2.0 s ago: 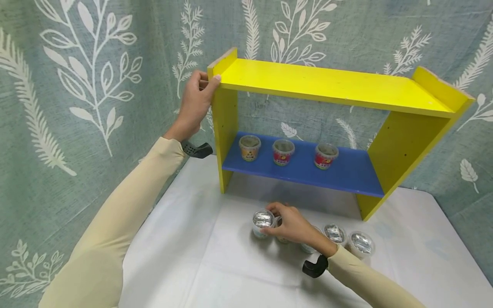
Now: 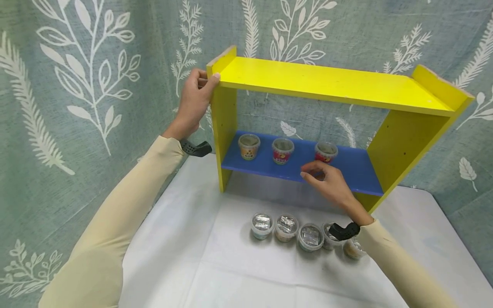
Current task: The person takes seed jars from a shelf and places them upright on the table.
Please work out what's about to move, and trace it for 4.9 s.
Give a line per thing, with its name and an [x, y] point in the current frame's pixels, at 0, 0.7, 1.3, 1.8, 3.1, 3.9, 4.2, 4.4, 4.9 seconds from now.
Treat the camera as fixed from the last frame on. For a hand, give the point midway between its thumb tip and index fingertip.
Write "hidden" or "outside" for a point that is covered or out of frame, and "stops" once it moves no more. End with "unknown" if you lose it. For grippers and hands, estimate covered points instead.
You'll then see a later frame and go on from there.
foil-lidded seed jar with red label: [326, 153] [326, 153] [324, 154] [325, 154] [328, 159] [321, 171] [318, 174] [315, 177] [304, 186]
right hand: [292, 172] [321, 151] [321, 147] [320, 147] [322, 153] [314, 166] [311, 171] [308, 174] [296, 183]

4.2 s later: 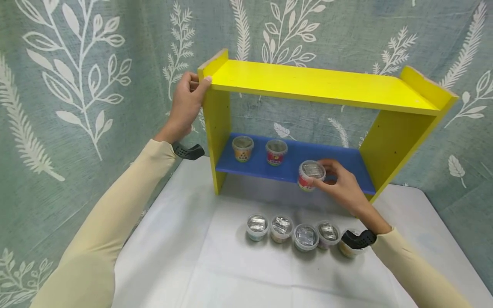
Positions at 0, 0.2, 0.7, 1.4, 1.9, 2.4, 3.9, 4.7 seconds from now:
foil-lidded seed jar with red label: [310, 175] [307, 177] [296, 187] [278, 210] [267, 225] [260, 239] [258, 251] [258, 251]
right hand: [304, 171] [300, 175] [289, 184] [271, 206] [259, 222] [251, 236] [252, 246] [268, 192]

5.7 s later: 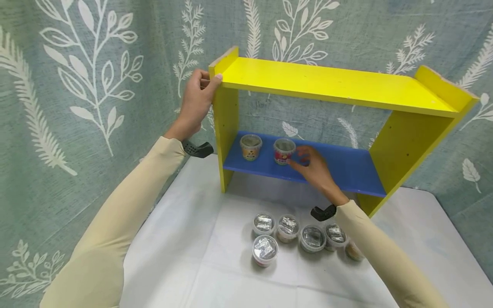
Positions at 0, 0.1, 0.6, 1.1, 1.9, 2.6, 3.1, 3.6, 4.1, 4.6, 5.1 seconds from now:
foil-lidded seed jar with red-pink label: [284, 151] [284, 151] [284, 151] [284, 151] [287, 153] [286, 158] [281, 161] [272, 166] [262, 176] [253, 186] [244, 200]
right hand: [283, 154] [283, 152] [279, 146] [277, 145] [280, 147] [277, 151] [273, 155] [265, 162] [256, 173] [248, 183] [238, 197]

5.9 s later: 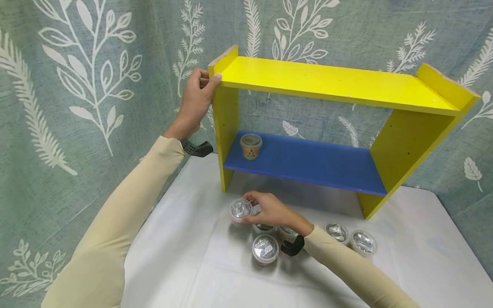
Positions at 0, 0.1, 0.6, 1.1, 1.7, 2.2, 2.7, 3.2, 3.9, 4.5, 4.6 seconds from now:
right hand: [234, 208] [234, 210] [232, 213] [232, 214] [240, 196] [246, 178] [249, 157] [251, 147] [244, 143] stops

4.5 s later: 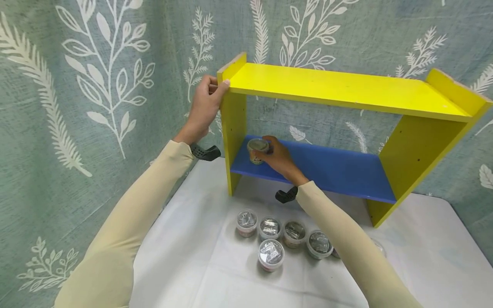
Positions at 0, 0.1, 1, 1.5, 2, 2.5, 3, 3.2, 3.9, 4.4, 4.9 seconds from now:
foil-lidded seed jar with yellow-orange label: [257, 151] [257, 151] [266, 155] [271, 162] [280, 172] [287, 181] [295, 193] [300, 198] [312, 220] [313, 242] [311, 256]
right hand: [250, 144] [249, 144] [258, 149] [263, 157] [271, 167] [277, 176] [285, 190] [291, 195] [304, 216] [303, 237] [300, 253]

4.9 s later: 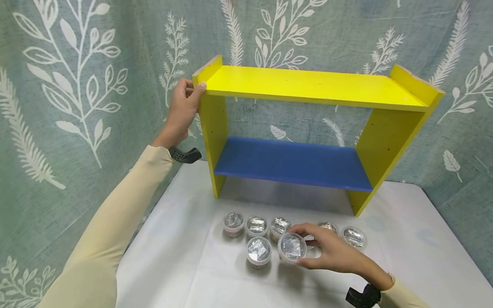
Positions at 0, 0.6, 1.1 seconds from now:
foil-lidded seed jar with yellow-orange label: [292, 249] [286, 255] [284, 256]

